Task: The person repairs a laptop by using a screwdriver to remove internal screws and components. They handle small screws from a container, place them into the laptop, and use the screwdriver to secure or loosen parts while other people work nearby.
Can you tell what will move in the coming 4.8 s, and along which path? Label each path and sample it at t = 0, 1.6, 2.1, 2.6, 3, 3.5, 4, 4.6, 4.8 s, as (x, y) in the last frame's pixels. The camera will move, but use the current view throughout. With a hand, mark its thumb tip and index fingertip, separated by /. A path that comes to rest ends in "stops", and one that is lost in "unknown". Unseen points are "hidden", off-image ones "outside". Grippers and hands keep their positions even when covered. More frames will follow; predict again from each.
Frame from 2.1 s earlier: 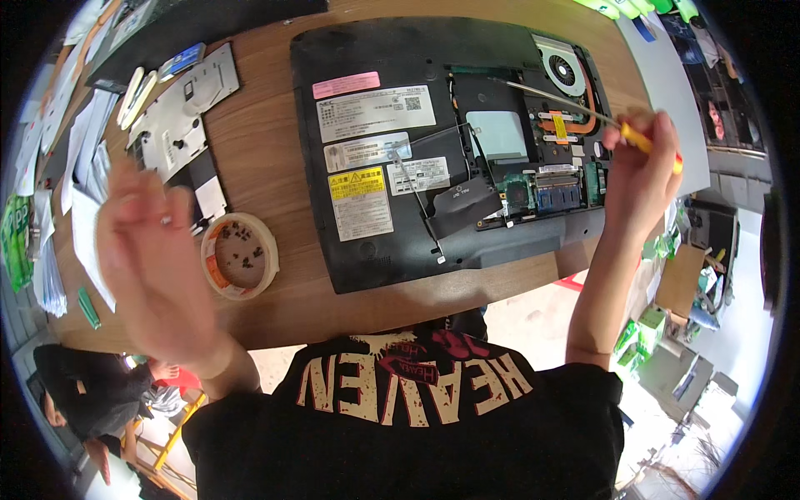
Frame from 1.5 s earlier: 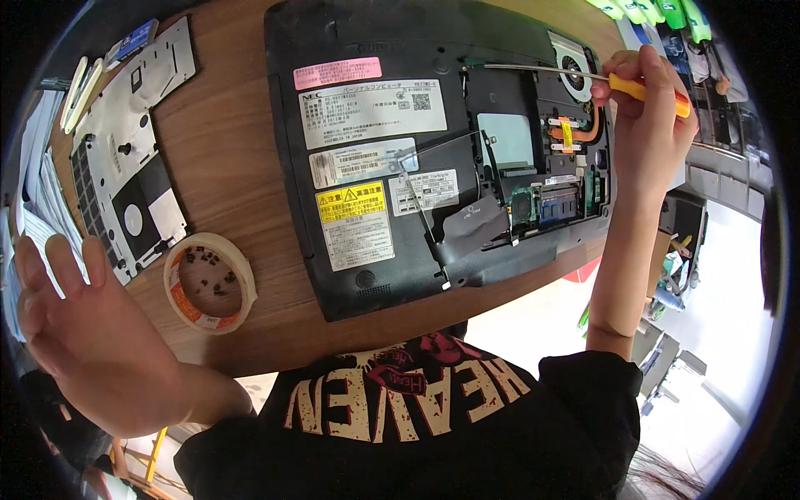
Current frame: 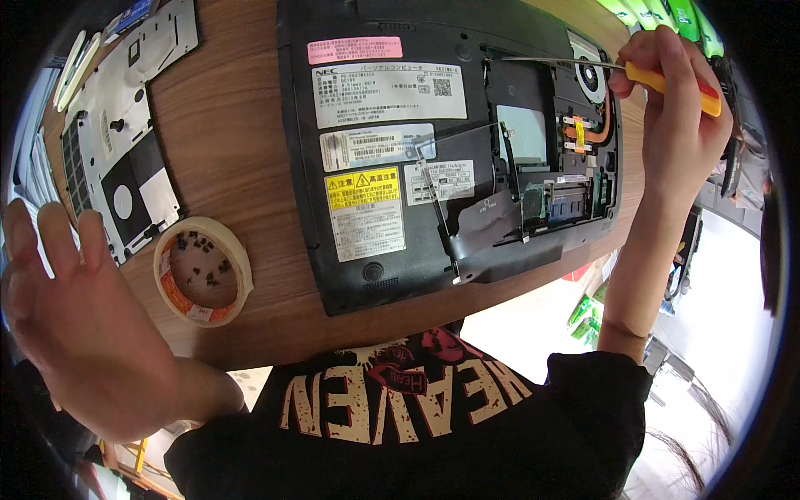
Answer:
left hand: (58, 249)/(66, 197) (476, 45)/(520, 5) (469, 40)/(472, 31) (475, 45)/(485, 32) (490, 27)/(490, 11) (493, 20)/(486, 12) (506, 35)/(500, 28) (493, 37)/(492, 29) (485, 53)/(483, 41)

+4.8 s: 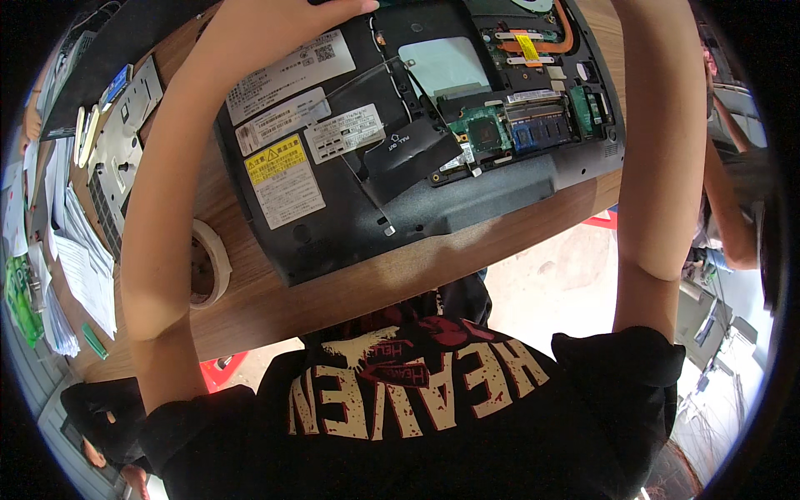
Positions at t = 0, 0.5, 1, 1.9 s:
left hand: (364, 9)/(357, 0) outside outside outside

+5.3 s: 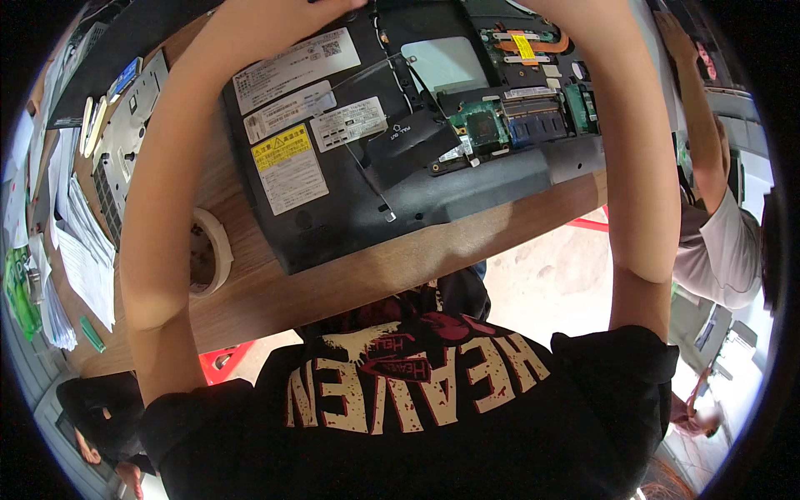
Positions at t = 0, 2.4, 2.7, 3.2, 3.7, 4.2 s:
yellow and red screwdriver: hidden hidden (631, 77) (467, 90) (533, 48) (505, 32)
metal drive caddy with black pull tab: (392, 129) (392, 129) (392, 129) (392, 136) (466, 55) (431, 49)
tiny green circuit board: hidden hidden hidden (188, 143) (160, 151) (167, 147)
left hand: (348, 4)/outside (366, 10)/(367, 1) (303, 30)/(307, 19) (183, 156)/(176, 144) (156, 158)/(147, 150) (164, 155)/(154, 148)

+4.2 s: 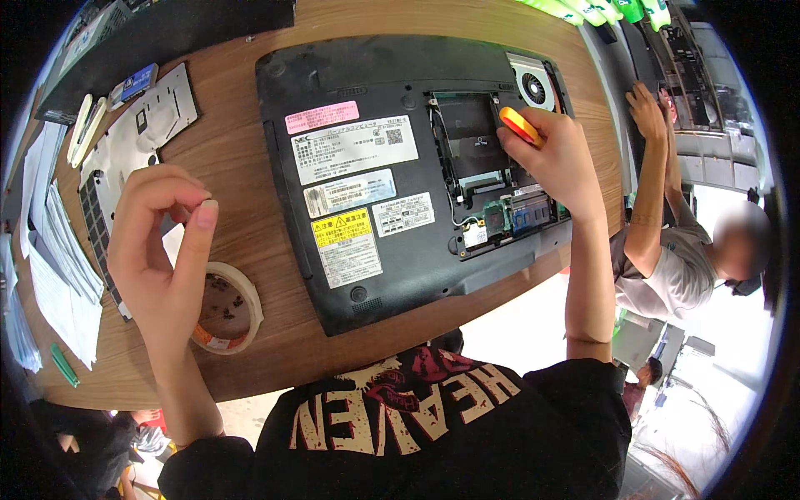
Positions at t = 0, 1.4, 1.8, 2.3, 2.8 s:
yellow and red screwdriver: (520, 127) (499, 169) (512, 180) (572, 277) (561, 251)
left hand: (205, 206)/(197, 197) (218, 207)/(211, 198) (202, 213)/(197, 207) (169, 177)/(186, 170) (159, 243)/(154, 234)
right hand: (504, 134)/(516, 130) (473, 176)/(468, 137) (488, 204)/(497, 134) (596, 256)/(568, 238) (594, 237)/(587, 221)

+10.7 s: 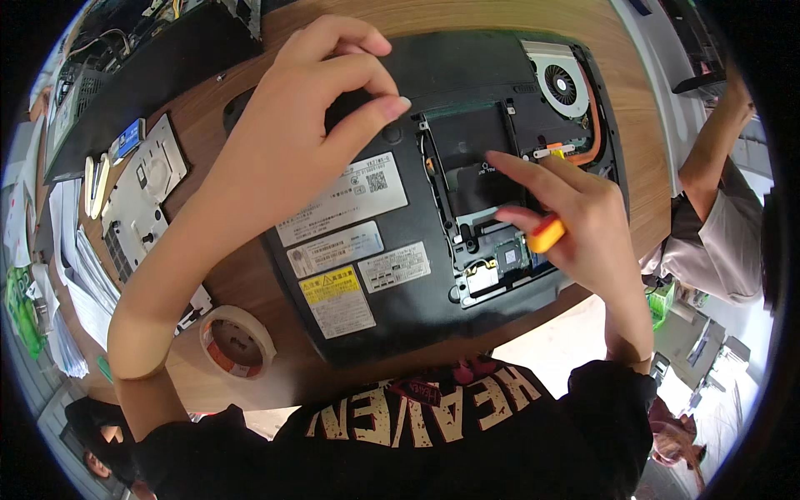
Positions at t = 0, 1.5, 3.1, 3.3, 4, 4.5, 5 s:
yellow and red screwdriver: (545, 235) (606, 189) (638, 336) (640, 345) (651, 404) (647, 397) (642, 385)
metal drive caddy with black pull tab: (475, 169) (475, 169) (512, 181) (500, 174) (596, 320) (585, 342) (574, 342)
tiny green circuit board: hidden hidden (605, 298) (608, 304) (618, 364) (602, 364) (590, 367)
left hand: (381, 106)/(368, 101) (487, 118)/(476, 128) (502, 154)/(520, 100) (511, 153)/(490, 94) (595, 363)/(618, 318) (584, 380)/(597, 353) (572, 385)/(584, 368)
right hand: (517, 211)/(506, 167) (526, 146)/(531, 110) (595, 302)/(613, 299) (598, 310)/(613, 308) (596, 377)/(625, 365) (573, 384)/(609, 365) (561, 389)/(603, 348)

